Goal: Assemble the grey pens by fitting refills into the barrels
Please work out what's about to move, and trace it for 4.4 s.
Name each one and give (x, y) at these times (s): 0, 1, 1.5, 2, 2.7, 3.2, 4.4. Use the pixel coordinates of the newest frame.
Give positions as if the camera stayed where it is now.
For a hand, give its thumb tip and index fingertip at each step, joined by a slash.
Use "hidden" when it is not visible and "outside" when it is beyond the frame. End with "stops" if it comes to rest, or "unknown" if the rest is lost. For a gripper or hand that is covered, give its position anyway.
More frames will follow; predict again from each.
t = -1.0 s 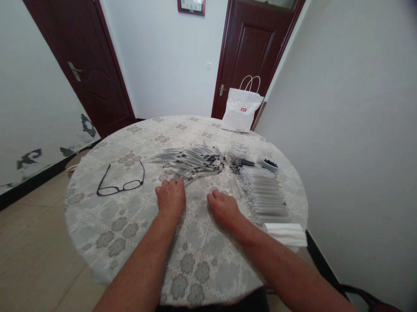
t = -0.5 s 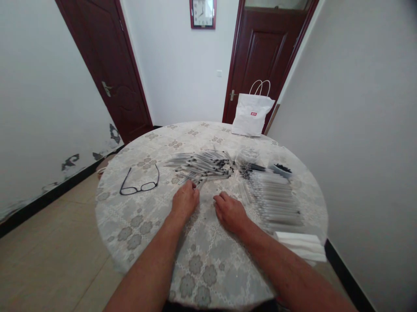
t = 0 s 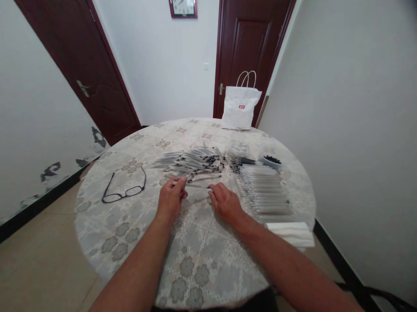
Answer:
grey translucent pen barrel: (193, 185) (186, 181) (187, 181) (189, 181) (190, 182) (190, 181) (183, 180)
left hand: (186, 178)/(184, 183) (201, 185)/(202, 184) (200, 183)/(200, 185) (201, 184)/(201, 184) (201, 184)/(201, 184) (202, 184)/(202, 185) (191, 177)/(190, 180)
right hand: (211, 193)/(210, 186) (213, 188)/(213, 198) (214, 188)/(212, 192) (214, 188)/(212, 191) (213, 189)/(211, 189) (216, 187)/(212, 194) (218, 192)/(216, 192)

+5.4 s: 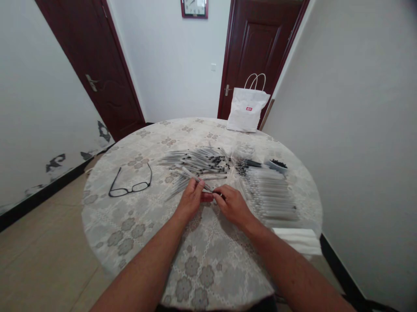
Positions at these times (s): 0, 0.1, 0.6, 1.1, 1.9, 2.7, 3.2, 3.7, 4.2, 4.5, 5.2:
grey translucent pen barrel: (197, 179) (197, 180) (189, 179) (203, 184) (214, 192) (213, 191) (209, 206) (211, 196) (239, 179) (236, 182) (232, 186)
thin black pen refill: (212, 192) (213, 193) (227, 194) (255, 162) hidden hidden hidden hidden hidden hidden hidden
left hand: (206, 181)/(204, 183) (206, 182)/(204, 184) (196, 177)/(195, 181) (210, 187)/(211, 187) (217, 197)/(220, 201) (212, 190)/(215, 193) (209, 186)/(208, 181) (212, 186)/(208, 181) (213, 190)/(210, 184) (213, 190)/(211, 185) (213, 192)/(212, 188)
right hand: (215, 195)/(212, 195) (214, 196)/(212, 197) (237, 198)/(235, 200) (268, 162)/(265, 163) (218, 184)/(217, 188) (222, 185)/(219, 189) (253, 151)/(253, 146) (216, 202)/(215, 201) (244, 185)/(241, 183) (238, 188)/(240, 185) (236, 193)/(238, 187)

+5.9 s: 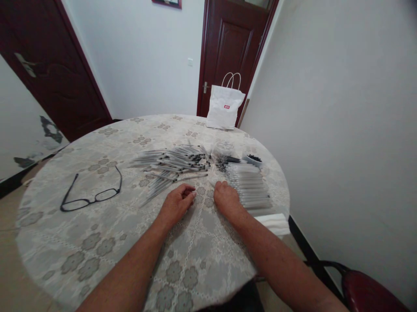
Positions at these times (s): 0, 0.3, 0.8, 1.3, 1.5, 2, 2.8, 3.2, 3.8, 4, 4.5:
grey translucent pen barrel: (213, 185) (208, 189) (199, 197) (246, 181) (252, 181) hidden hidden hidden hidden hidden hidden
left hand: (197, 193)/(195, 192) (197, 194)/(195, 190) (197, 188)/(200, 182) (196, 190)/(197, 187) (200, 194)/(199, 189) (200, 196)/(199, 191) (199, 197)/(199, 192) (198, 195)/(198, 192) (164, 187)/(163, 178) (165, 190)/(165, 182) (172, 187)/(174, 183)
right hand: (220, 189)/(219, 189) (219, 191)/(217, 190) (205, 203)/(201, 198) (245, 188)/(239, 187) (253, 187)/(247, 185) (258, 190)/(248, 182) (260, 196)/(254, 187) (263, 197)/(258, 187) (247, 198)/(240, 190) (215, 195)/(207, 186) (201, 182)/(197, 178)

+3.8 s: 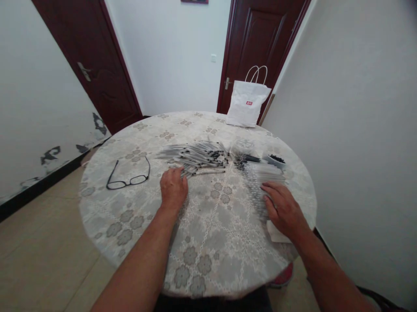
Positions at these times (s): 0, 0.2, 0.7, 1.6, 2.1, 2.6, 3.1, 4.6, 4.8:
grey translucent pen barrel: (210, 172) (210, 172) (204, 173) (192, 175) (195, 172) (194, 172) (192, 170) (192, 173) (193, 174)
left hand: (184, 178)/(184, 170) (185, 181)/(185, 173) (191, 179)/(193, 175) (193, 171)/(195, 174) (194, 171)/(194, 174) (194, 169)/(192, 173) (195, 170)/(194, 172) stops
right hand: (265, 198)/(259, 189) (232, 191)/(224, 182) (218, 177)/(215, 173) (208, 180)/(207, 185) (212, 174)/(211, 184) (208, 178)/(207, 178) (208, 177)/(208, 178) (207, 179)/(206, 177) (209, 176)/(207, 182)

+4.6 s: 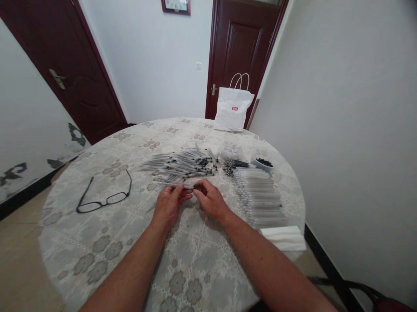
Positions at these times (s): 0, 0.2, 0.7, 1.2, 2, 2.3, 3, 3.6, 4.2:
grey translucent pen barrel: (177, 186) (179, 187) (175, 187) (171, 184) (180, 188) (176, 186) (182, 185) (188, 192) (187, 201)
thin black pen refill: hidden hidden hidden hidden (195, 195) (197, 195) (242, 162) hidden hidden
left hand: (184, 183)/(184, 185) (184, 183)/(184, 186) (179, 182)/(178, 185) (178, 181)/(177, 185) (186, 184)/(185, 188) (183, 183)/(183, 187) (192, 188)/(191, 193) (197, 192)/(195, 195) (180, 183)/(184, 185)
right hand: (195, 191)/(194, 189) (197, 188)/(195, 194) (197, 192)/(197, 190) (208, 188)/(205, 187) (200, 192)/(197, 190) (205, 200)/(201, 201) (253, 160)/(251, 161) (199, 201)/(194, 198) (196, 212)/(197, 213)

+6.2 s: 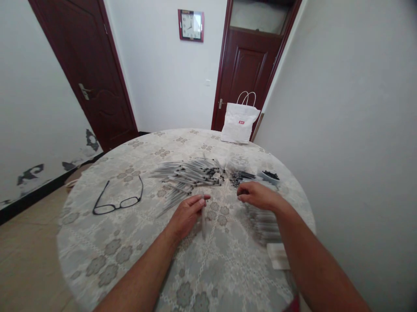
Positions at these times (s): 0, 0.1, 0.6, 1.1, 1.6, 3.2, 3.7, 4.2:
grey translucent pen barrel: (204, 217) (205, 217) (206, 208) (237, 203) (269, 201) hidden hidden hidden
left hand: (206, 201)/(209, 199) (206, 201)/(209, 198) (207, 200)/(204, 196) (204, 196)/(201, 201) (203, 196)/(200, 201) (181, 191)/(183, 194) unknown
right hand: (240, 195)/(239, 197) (246, 177)/(243, 175) (216, 210)/(214, 211) (235, 205)/(232, 204) (278, 204)/(274, 201) (212, 190)/(212, 189) (208, 171)/(207, 170) (197, 179)/(197, 178)

